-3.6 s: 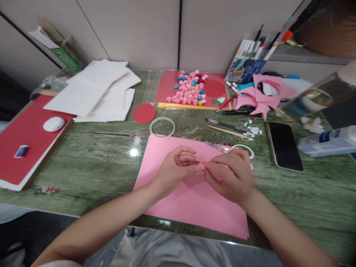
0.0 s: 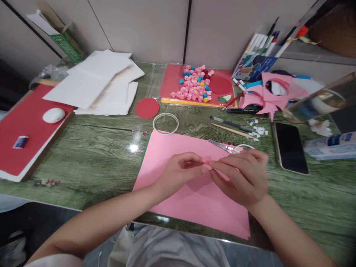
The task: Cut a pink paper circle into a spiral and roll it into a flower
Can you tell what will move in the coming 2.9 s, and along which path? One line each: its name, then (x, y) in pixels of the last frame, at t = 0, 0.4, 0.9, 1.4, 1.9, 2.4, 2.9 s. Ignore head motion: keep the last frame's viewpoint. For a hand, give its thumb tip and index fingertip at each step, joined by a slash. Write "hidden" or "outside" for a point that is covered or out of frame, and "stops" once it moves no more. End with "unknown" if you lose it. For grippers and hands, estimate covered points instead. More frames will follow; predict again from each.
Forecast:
right hand: (212, 168)/(212, 164) (213, 167)/(210, 163) (212, 170)/(209, 166) (213, 168)/(211, 165) (217, 170)/(213, 166) (217, 177)/(213, 177) (215, 175)/(212, 176)

